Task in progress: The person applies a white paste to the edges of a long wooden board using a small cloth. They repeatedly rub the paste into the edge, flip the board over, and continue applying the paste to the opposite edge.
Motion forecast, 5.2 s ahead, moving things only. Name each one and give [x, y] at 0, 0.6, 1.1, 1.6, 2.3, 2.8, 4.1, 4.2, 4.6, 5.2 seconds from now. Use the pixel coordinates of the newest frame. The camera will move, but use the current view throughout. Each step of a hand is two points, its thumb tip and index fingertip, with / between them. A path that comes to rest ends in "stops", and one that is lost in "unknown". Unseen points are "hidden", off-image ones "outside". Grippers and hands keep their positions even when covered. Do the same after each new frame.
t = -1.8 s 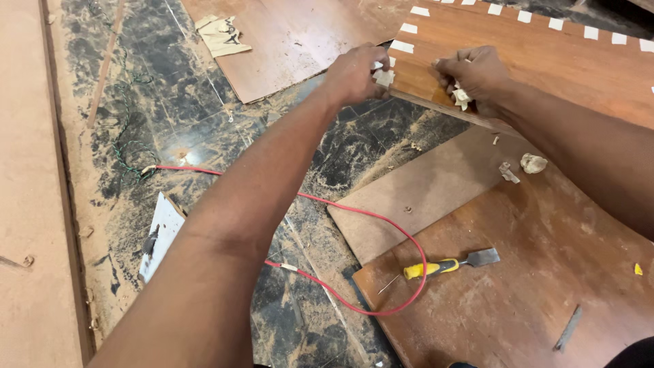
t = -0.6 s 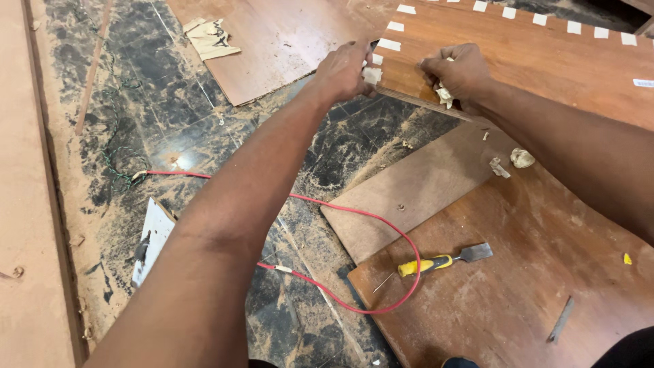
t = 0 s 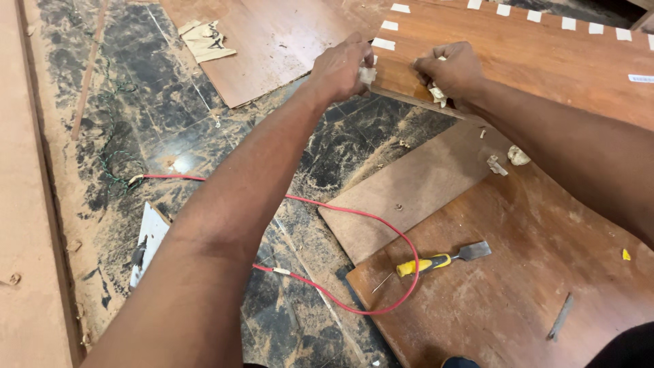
left hand: [364, 94]/[364, 68] [361, 91]/[364, 67] [362, 86]/[358, 72] [346, 81]/[353, 80] [360, 65]/[357, 70] [350, 66]/[359, 65] [358, 71]/[367, 73] [356, 71]/[366, 75] [352, 80]/[357, 77] [356, 48]/[355, 45]

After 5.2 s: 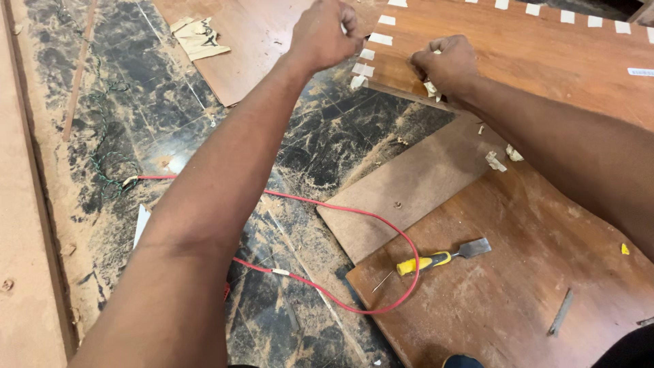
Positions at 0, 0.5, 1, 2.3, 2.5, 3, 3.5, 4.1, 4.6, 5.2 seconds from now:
masking tape strip: [358, 82] [358, 82] [364, 81] [363, 83] [364, 90] [358, 88] [355, 87] [362, 93] [353, 85] [352, 47]
left hand: [353, 41]/[352, 38] [349, 76]/[362, 62] [349, 65]/[357, 60] [351, 89]/[348, 97] [354, 108]/[348, 110] [357, 98]/[347, 117] [361, 100]/[358, 72] [359, 80]/[368, 77] [342, 85]/[343, 88] [348, 44]/[342, 53]

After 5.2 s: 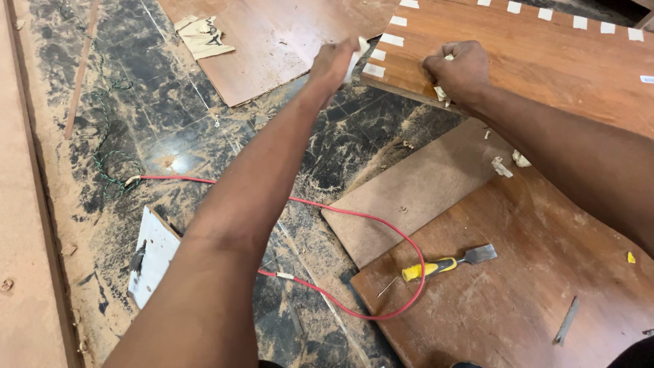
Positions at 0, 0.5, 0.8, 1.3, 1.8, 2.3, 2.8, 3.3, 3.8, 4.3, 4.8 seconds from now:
crumpled wad of masking tape: [442, 93] [445, 79] [464, 81] [496, 85] [492, 76] [473, 63] stops
masking tape strip: [359, 53] [381, 23] hidden hidden hidden hidden hidden hidden hidden hidden hidden
left hand: [355, 50]/[348, 59] [382, 33]/[381, 8] [450, 41]/[439, 7] [379, 57]/[369, 64] [379, 65]/[373, 69] [385, 69]/[375, 75] [376, 76]/[370, 80] [370, 70]/[370, 86] [367, 71]/[363, 83] [368, 63]/[365, 59] [377, 82]/[370, 70]
right hand: [427, 64]/[430, 72] [431, 44]/[424, 45] [442, 9]/[413, 25] [477, 56]/[488, 65] [480, 64]/[482, 66] [461, 73]/[465, 66] [462, 78]/[463, 72] stops

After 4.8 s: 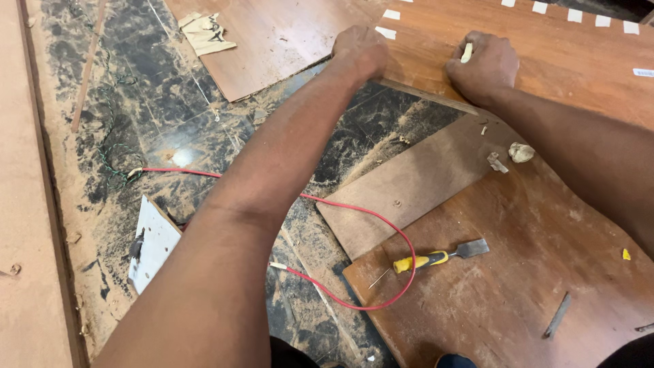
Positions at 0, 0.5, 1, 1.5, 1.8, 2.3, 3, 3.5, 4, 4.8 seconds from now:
crumpled wad of masking tape: [467, 53] [466, 56] [467, 52] [467, 53] [467, 54] [467, 55] [441, 54] [464, 50] [492, 57] [494, 58]
masking tape strip: [374, 64] [379, 64] [358, 59] [348, 61] [353, 82] [379, 130] [354, 43] hidden hidden hidden
left hand: [373, 72]/[366, 61] [372, 65]/[359, 54] [356, 54]/[352, 59] [335, 53]/[346, 63] [344, 76]/[356, 84] [369, 141]/[367, 140] [347, 39]/[347, 42] [376, 27]/[365, 27] [373, 48]/[359, 47] [357, 38]/[354, 39]
right hand: [456, 66]/[459, 62] [453, 67]/[459, 63] [458, 66]/[460, 62] [456, 65]/[460, 63] [454, 65]/[459, 61] [454, 66]/[460, 62] [427, 66]/[426, 44] [460, 24]/[457, 32] [484, 54]/[491, 65] [485, 57]/[495, 64]

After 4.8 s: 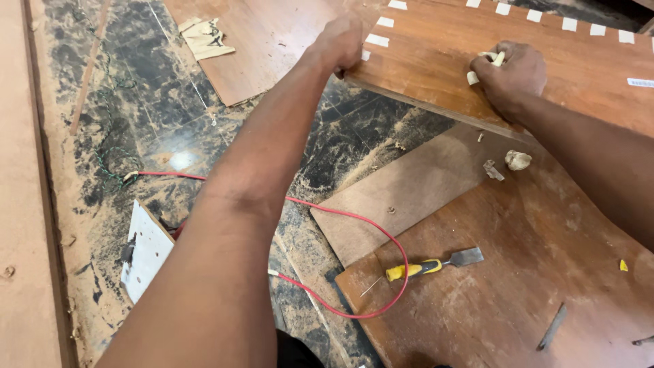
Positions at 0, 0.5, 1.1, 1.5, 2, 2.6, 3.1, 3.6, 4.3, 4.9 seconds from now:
left hand: [352, 44]/[350, 46] [364, 50]/[352, 51] [369, 52]/[355, 48] [365, 51]/[354, 48] [363, 56]/[351, 53] [357, 48]/[350, 50] [355, 41]/[353, 38] [364, 41]/[363, 40] [361, 49]/[363, 43] [364, 53]/[361, 47]

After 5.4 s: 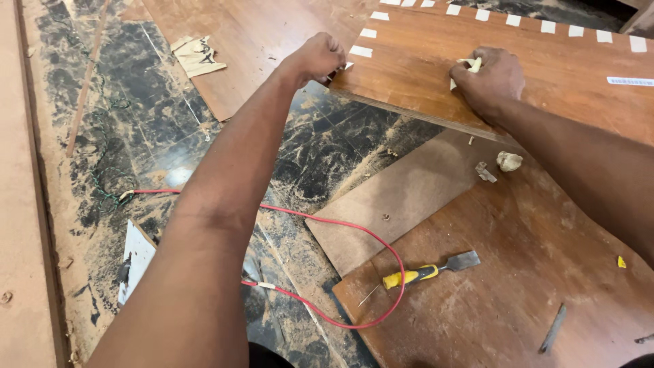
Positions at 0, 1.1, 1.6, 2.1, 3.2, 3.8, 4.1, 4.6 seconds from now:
long wooden board with taped edges: [511, 71] [511, 71] [511, 71] [511, 71] outside outside outside outside
crumpled wad of masking tape: [468, 67] [464, 63] [451, 83] [504, 73] outside hidden hidden hidden
masking tape strip: [347, 65] [381, 157] [336, 76] hidden hidden hidden hidden hidden
left hand: [345, 59]/[341, 67] [366, 149]/[370, 155] [322, 52]/[321, 58] [521, 5]/[520, 18] [559, 100]/[603, 75] outside/[619, 105] outside/[647, 100] outside/[638, 130]
right hand: [458, 70]/[468, 77] [452, 65]/[459, 70] [452, 44]/[446, 73] outside/[502, 19] outside outside outside outside

